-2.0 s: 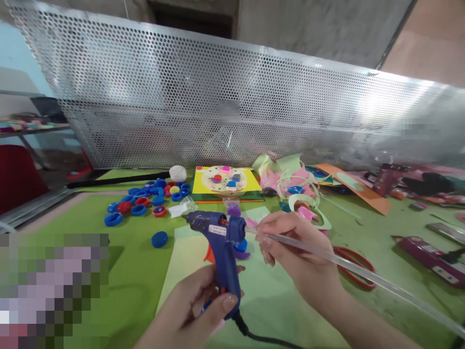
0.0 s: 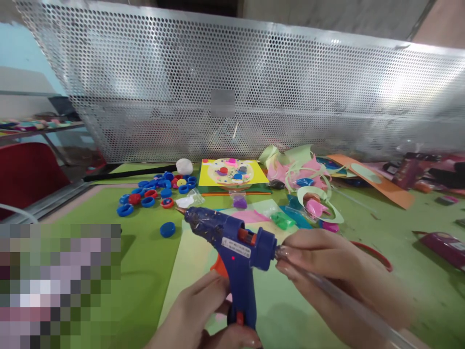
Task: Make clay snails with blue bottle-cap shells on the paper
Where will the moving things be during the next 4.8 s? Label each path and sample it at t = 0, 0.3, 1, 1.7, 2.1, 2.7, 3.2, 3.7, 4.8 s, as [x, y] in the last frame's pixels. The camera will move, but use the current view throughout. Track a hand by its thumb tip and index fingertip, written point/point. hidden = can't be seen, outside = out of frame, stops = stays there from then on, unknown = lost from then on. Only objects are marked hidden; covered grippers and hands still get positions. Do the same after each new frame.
blue hot glue gun: [236, 252] [229, 235] [230, 234] [231, 234] [247, 231] [284, 196] [281, 210] [294, 234] [295, 244]
long translucent glue stick: [345, 301] [345, 281] [354, 262] [352, 256] [347, 272] [377, 233] [374, 231] [348, 237] hidden
pink clay snail with blue bottle-cap shell: [224, 312] [224, 312] [224, 312] [224, 312] [224, 312] [224, 312] [226, 271] hidden [196, 232]
left hand: [263, 329]/[253, 316] [253, 305]/[251, 302] unknown
right hand: [280, 264]/[284, 264] [303, 259]/[286, 234] [286, 250]/[288, 238] [295, 252]/[284, 222] [245, 262]/[235, 257] [277, 209]/[275, 213] [273, 224]/[274, 231] [278, 251]/[267, 250] [276, 264]/[267, 266]

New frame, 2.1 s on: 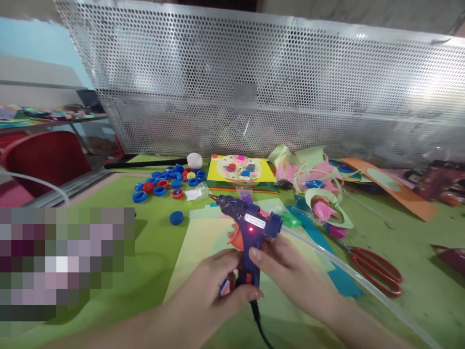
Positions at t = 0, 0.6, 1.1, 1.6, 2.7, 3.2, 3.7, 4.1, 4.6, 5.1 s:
blue hot glue gun: [251, 225] [290, 194] [287, 207] [297, 231] [298, 242] [307, 246] [306, 246] [307, 252] [306, 254] [303, 248]
long translucent glue stick: [349, 272] [385, 238] [382, 235] [353, 239] hidden hidden hidden hidden hidden hidden
pink clay snail with blue bottle-cap shell: [225, 287] [225, 287] [227, 259] hidden [208, 221] [206, 219] [199, 211] [198, 210] [197, 209] [204, 216]
left hand: [258, 284]/[253, 284] [213, 309]/[232, 255] [214, 264]/[227, 254] unknown
right hand: [248, 252]/[238, 247] [282, 206]/[280, 211] [277, 220]/[278, 228] [280, 246]/[269, 245] [277, 258]/[268, 260] [281, 287]/[273, 265] [288, 271]/[280, 259] [293, 280]/[281, 253] [290, 282]/[282, 268] unknown

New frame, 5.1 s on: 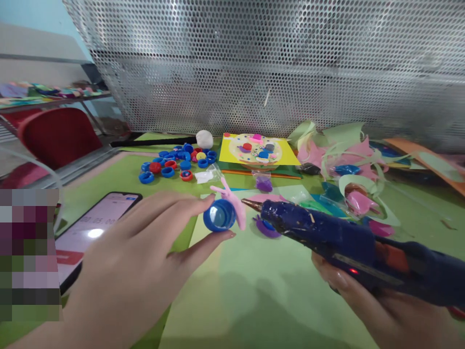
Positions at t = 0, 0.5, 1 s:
blue hot glue gun: [355, 254] [357, 247] [363, 249]
pink clay snail with blue bottle-cap shell: [225, 212] [236, 227] [236, 228]
left hand: [222, 225]/[210, 207] [234, 241]/[233, 222] [229, 242]/[238, 227]

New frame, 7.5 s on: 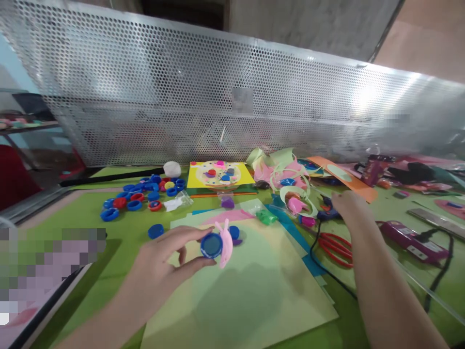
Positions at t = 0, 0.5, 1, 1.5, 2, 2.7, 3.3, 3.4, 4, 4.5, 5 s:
long translucent glue stick: [411, 260] [365, 235] stops
pink clay snail with blue bottle-cap shell: [217, 245] [213, 247] [224, 239] [223, 260] [220, 268] [218, 265] [215, 266] [216, 266] stops
left hand: [211, 255]/[211, 237] [207, 256]/[209, 228] [206, 248]/[218, 221] [171, 221]/[177, 206] [179, 253]/[197, 219] [183, 272]/[213, 221] [177, 280]/[215, 226] [177, 282]/[215, 226] [176, 281]/[214, 227] [179, 277]/[214, 228] [175, 276]/[213, 232]
right hand: [319, 187]/[319, 192] [217, 261]/[205, 235] [223, 254]/[216, 231] [235, 262]/[218, 248] [235, 266]/[215, 254] [234, 273]/[216, 258] [228, 287]/[217, 273] [227, 289]/[216, 274] [228, 290]/[211, 280] [222, 293]/[212, 249] [221, 284]/[213, 250]

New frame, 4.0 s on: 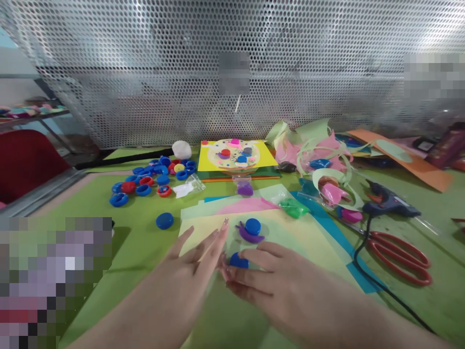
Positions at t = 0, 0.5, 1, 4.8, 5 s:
pink clay snail with blue bottle-cap shell: [235, 267] [238, 271] [241, 269] [247, 275] [251, 288]
right hand: [249, 302]/[227, 285] [240, 297]/[227, 246] [239, 287]/[229, 246] [267, 281]/[245, 277] [273, 243]/[253, 239]

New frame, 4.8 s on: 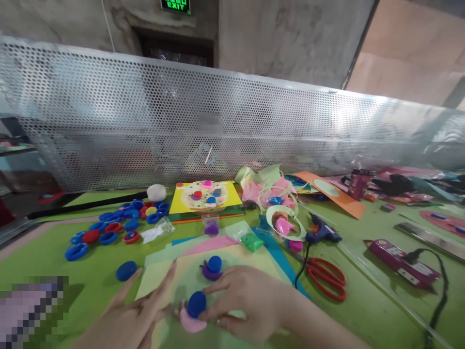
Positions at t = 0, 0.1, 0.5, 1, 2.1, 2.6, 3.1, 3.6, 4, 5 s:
pink clay snail with blue bottle-cap shell: [194, 310] [193, 320] stops
small clear bag of green clay: [249, 240] [249, 240] [249, 240] [244, 242] [216, 267] [211, 260] [204, 295] [207, 278] [207, 289] [216, 296]
right hand: [219, 321]/[201, 323] [226, 281]/[212, 280] [249, 242]/[246, 233] [252, 251]/[244, 230] [218, 289]/[225, 288] [207, 292]/[214, 293] [217, 296]/[225, 316] [226, 284]/[234, 303] [214, 298]/[208, 258] [225, 296]/[219, 301]

